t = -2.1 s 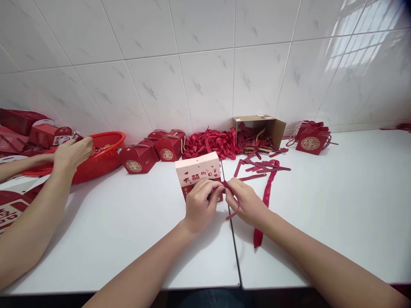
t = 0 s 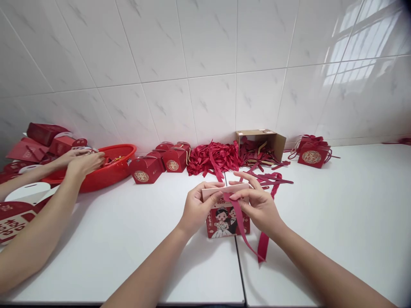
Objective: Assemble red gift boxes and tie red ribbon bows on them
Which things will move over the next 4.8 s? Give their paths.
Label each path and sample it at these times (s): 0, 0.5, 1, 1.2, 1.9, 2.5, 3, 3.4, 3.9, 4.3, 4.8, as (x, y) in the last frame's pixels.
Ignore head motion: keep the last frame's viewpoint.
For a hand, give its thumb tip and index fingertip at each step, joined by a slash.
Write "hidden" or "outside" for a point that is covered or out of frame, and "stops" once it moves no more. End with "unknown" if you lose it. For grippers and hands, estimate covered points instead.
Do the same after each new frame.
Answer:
pink and red gift box with cartoon wedding couple: (227, 214) (226, 214) (227, 220) (234, 243) hidden hidden hidden hidden hidden hidden hidden
dark red leather handle strap: (241, 222) (239, 222) (247, 191) (247, 185) hidden hidden hidden hidden hidden hidden hidden
left hand: (223, 192)/(220, 194) (222, 192)/(219, 196) (222, 201)/(218, 202) (203, 201)/(215, 209) unknown
right hand: (237, 198)/(231, 201) (235, 198)/(229, 199) (227, 198)/(232, 189) (229, 207)/(239, 202) unknown

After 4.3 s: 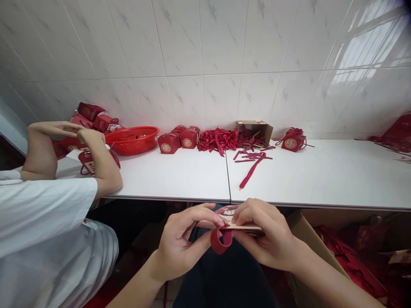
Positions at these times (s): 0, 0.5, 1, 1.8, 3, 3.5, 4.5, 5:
pink and red gift box with cartoon wedding couple: (230, 222) (220, 215) (217, 213) (217, 213) (283, 151) (299, 159) stops
dark red leather handle strap: (220, 241) (225, 245) (222, 238) (223, 233) (289, 130) (306, 138) stops
left hand: (216, 233)/(222, 225) (211, 229)/(213, 222) (209, 228)/(206, 220) (210, 227)/(209, 209) (211, 195)/(209, 180) (210, 199)/(212, 189) (207, 199)/(211, 188) (211, 198)/(212, 188)
right hand: (233, 229)/(238, 229) (227, 232)/(224, 218) (226, 228)/(221, 222) (226, 227)/(224, 229) (272, 167)/(293, 163) (285, 174)/(306, 167) (250, 146)/(248, 144) (248, 188)/(241, 184)

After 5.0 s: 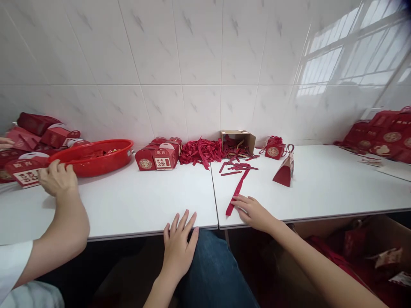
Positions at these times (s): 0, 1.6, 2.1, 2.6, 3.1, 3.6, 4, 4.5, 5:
long red satin ribbon: (238, 188) (240, 202) (254, 215) (247, 217) (238, 218) (226, 220) stops
red gift box with double happiness print: (164, 158) (164, 158) (164, 158) (168, 154) (184, 184) (199, 209) (201, 210) (203, 205) (202, 205)
left hand: (196, 228)/(197, 214) (183, 218)/(182, 225) (172, 173)/(163, 169) (173, 156)/(157, 147) (174, 178)/(164, 156) (187, 198)/(200, 198) (199, 199)/(201, 198) (198, 196)/(201, 194) (199, 196)/(201, 194)
right hand: (239, 209)/(231, 204) (299, 177)/(300, 180) (285, 173)/(283, 176) unknown

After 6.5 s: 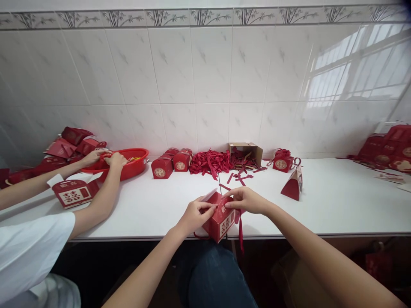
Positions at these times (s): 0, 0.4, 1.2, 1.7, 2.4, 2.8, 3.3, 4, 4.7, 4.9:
long red satin ribbon: (240, 224) (244, 226) (240, 214) (278, 249) (227, 219) (227, 221) (227, 219) (221, 210) (222, 208) (222, 205)
left hand: (215, 207)/(220, 207) (216, 207)/(220, 206) (214, 207)/(218, 204) (215, 207)/(220, 202) (205, 201)/(197, 191) (204, 202)/(198, 192) (207, 204)/(198, 193) (193, 205)/(185, 211) (206, 189)/(204, 202) (199, 191)/(190, 200)
right hand: (225, 205)/(221, 202) (230, 206)/(228, 207) (274, 168)/(266, 171) (322, 162)/(303, 165) (205, 194)/(206, 193) (205, 194)/(208, 194) (205, 195)/(209, 194) (214, 186)/(221, 190) (231, 201)/(233, 206) (240, 198)/(243, 205)

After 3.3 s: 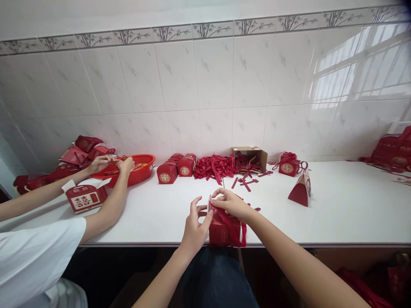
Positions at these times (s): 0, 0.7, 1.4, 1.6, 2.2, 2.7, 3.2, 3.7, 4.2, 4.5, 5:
long red satin ribbon: (232, 226) (226, 216) (227, 214) (228, 211) (237, 210) (234, 210) (226, 208) (230, 209) (230, 207) (202, 220) (204, 205)
left hand: (212, 210)/(203, 199) (198, 211)/(190, 217) (211, 194)/(209, 207) (204, 196)/(195, 206) (204, 207)/(192, 219) (203, 213)/(192, 224) (196, 207)/(182, 217) (207, 210)/(195, 220) (203, 212)/(197, 224) (196, 218)/(195, 225) (197, 220)/(198, 212)
right hand: (209, 201)/(214, 199) (219, 191)/(225, 196) (236, 207)/(238, 212) (245, 204)/(249, 211) (244, 224)/(249, 231) (253, 226)/(258, 233) (261, 215)/(265, 221) (272, 221)/(272, 223) (265, 212)/(260, 215) (265, 224)/(263, 215) (247, 224)/(247, 229)

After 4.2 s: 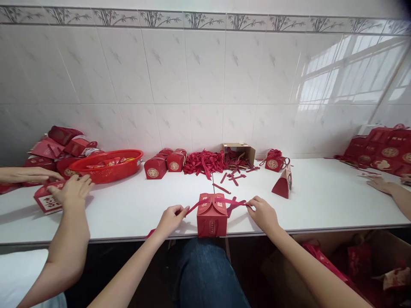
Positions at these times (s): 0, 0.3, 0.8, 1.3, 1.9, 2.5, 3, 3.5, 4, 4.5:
long red satin ribbon: (217, 201) (189, 213) (191, 199) (185, 187) (234, 170) (229, 168) (231, 166) (232, 166) (214, 156) (206, 163)
left hand: (190, 206)/(184, 218) (183, 212)/(183, 218) (184, 214)/(186, 206) (174, 179)/(173, 179) (194, 161)/(192, 161) (196, 141)/(199, 146) (205, 145)/(208, 146) (196, 142)/(200, 142) (214, 156)/(206, 141) (206, 156)/(206, 151)
right hand: (249, 205)/(246, 207) (249, 215)/(247, 207) (232, 216)/(232, 221) (243, 179)/(243, 180) (238, 157)/(238, 157) (231, 146)/(230, 148) (234, 144)/(232, 147) (236, 143)/(235, 145) (217, 156)/(213, 157) (221, 166)/(211, 168)

